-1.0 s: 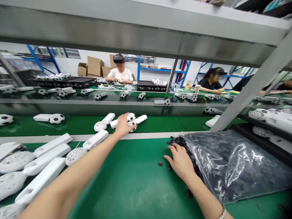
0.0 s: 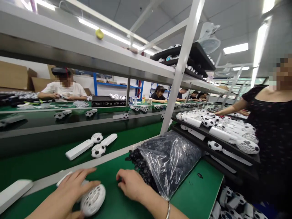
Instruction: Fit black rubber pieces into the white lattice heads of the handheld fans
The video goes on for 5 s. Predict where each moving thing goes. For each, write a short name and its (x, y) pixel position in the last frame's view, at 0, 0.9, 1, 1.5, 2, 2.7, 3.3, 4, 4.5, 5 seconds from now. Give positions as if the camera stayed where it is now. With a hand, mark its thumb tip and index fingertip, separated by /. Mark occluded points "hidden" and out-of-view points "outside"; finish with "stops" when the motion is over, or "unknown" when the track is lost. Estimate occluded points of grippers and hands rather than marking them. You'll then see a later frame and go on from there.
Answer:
white soccer-ball handheld fan: (85, 194) (72, 214) (73, 214) (68, 211) (76, 199) (71, 203) (78, 197) (76, 197) (84, 193) (89, 193)
small black rubber piece: (120, 180) (105, 198) (105, 199) (98, 206) (93, 204) (93, 204) (91, 205) (90, 204) hidden hidden
small black rubber piece: hidden hidden hidden (129, 187) (114, 187) (103, 204) (102, 205) (100, 206) (101, 206) (92, 211)
left hand: (78, 208)/(98, 182) (105, 201)/(106, 175) (104, 202)/(107, 176) (87, 206)/(107, 179) (86, 204)/(108, 180) (104, 212)/(107, 180) (103, 213)/(106, 181) (104, 211)/(107, 180) (106, 211)/(109, 182) (102, 213)/(110, 184)
right hand: (120, 184)/(117, 181) (107, 197)/(108, 195) (107, 197)/(110, 188) (131, 191)/(130, 186) (118, 186)/(112, 188) (107, 203)/(107, 205) (102, 208)/(107, 185) (102, 206)/(104, 185) (137, 165)/(137, 164) (132, 173)/(132, 173)

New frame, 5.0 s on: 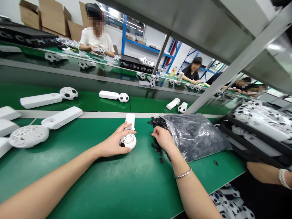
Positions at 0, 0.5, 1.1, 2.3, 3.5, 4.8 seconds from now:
white soccer-ball handheld fan: (130, 133) (128, 134) (129, 132) (123, 136) (123, 106) (178, 107)
white soccer-ball handheld fan: (45, 127) (45, 127) (45, 127) (45, 127) (45, 127) (113, 133)
left hand: (130, 149)/(137, 134) (129, 152)/(136, 134) (131, 150)/(136, 138) (119, 145)/(127, 130) (124, 117)/(124, 105) (126, 144)/(123, 130)
right hand: (153, 134)/(153, 134) (135, 145)/(130, 146) (129, 148)/(137, 145) (132, 139)/(127, 137) (131, 134)/(131, 131) (159, 137)/(158, 133)

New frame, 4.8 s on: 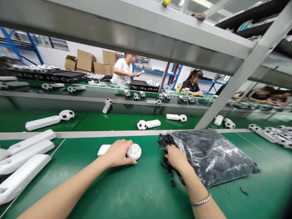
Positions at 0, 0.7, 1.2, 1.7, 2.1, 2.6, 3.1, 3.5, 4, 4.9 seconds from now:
white soccer-ball handheld fan: (124, 151) (130, 157) (132, 158) (132, 158) (132, 157) (131, 156) (131, 159) (131, 159) (125, 152) (124, 152)
small black rubber piece: hidden (149, 154) (140, 160) (141, 158) (140, 159) (141, 157) (141, 160) (141, 161) (131, 159) (131, 159)
left hand: (135, 162)/(132, 148) (141, 162)/(137, 145) (142, 165)/(141, 143) (142, 162)/(142, 147) (142, 161)/(141, 146) (142, 161)/(141, 147) (135, 162)/(141, 146) (133, 163)/(142, 147) (125, 154)/(141, 147) (125, 153)/(139, 146)
right hand: (168, 155)/(167, 151) (151, 154)/(147, 153) (142, 160)/(141, 161) (142, 160)/(148, 153) (142, 160)/(148, 152) (140, 159)/(143, 149) (162, 145)/(160, 146) (161, 136)/(159, 135) (158, 133)/(161, 132) (149, 129)/(150, 130)

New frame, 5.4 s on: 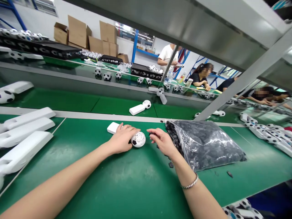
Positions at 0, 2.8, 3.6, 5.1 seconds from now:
white soccer-ball handheld fan: (130, 135) hidden (137, 135) (143, 137)
right hand: (151, 136)/(147, 132) (148, 139)/(147, 137) (143, 146)/(144, 146) (149, 142)/(147, 141)

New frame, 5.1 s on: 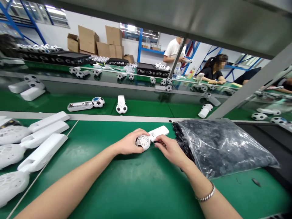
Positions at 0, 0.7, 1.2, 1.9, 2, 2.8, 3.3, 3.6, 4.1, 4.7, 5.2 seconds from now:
white soccer-ball handheld fan: (151, 138) (151, 137) (152, 137) (101, 93) (96, 96) (115, 104) stops
white soccer-ball handheld fan: (32, 163) (32, 163) (32, 163) (32, 163) (32, 163) (34, 171) (126, 142) (135, 140) (136, 140) (138, 144) (138, 143)
small black rubber piece: (155, 142) (151, 144) (149, 144) hidden hidden hidden hidden hidden hidden hidden hidden
left hand: (142, 149)/(151, 136) (149, 150)/(151, 137) (148, 147)/(150, 137) (105, 99)/(100, 94) (102, 101)/(96, 96) (3, 213)/(39, 161) (137, 151)/(135, 136) (146, 144)/(141, 131) (145, 144)/(145, 128) (149, 150)/(147, 132) (147, 148)/(146, 133)
right hand: (157, 144)/(155, 142) (153, 145)/(153, 144) (150, 145)/(152, 144) (157, 141)/(158, 140) (164, 141)/(165, 135) unknown

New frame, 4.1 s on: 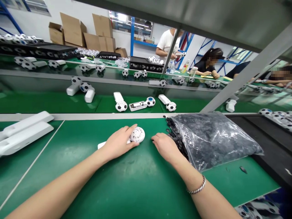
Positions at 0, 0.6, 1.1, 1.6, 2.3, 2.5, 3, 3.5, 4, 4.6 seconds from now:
white soccer-ball handheld fan: (129, 139) (130, 142) (130, 142) (131, 144) (130, 133) (130, 134) (128, 133) (129, 133) stops
small black rubber piece: hidden (139, 146) (139, 145) (140, 148) (131, 141) (131, 141) stops
left hand: (138, 142)/(137, 125) (142, 148)/(140, 129) (140, 146)/(139, 130) (136, 148)/(141, 132) (124, 138)/(140, 130) (134, 149)/(141, 129) (142, 147)/(140, 130) (140, 146)/(138, 131) (138, 147)/(138, 132) (136, 146)/(138, 132)
right hand: (155, 140)/(153, 142) (142, 145)/(139, 146) (141, 145)/(144, 133) (166, 127)/(165, 126) (157, 131)/(154, 130) (153, 137)/(146, 136) (140, 142)/(137, 140) (139, 143)/(138, 134) (143, 132)/(142, 128) (160, 119)/(163, 119)

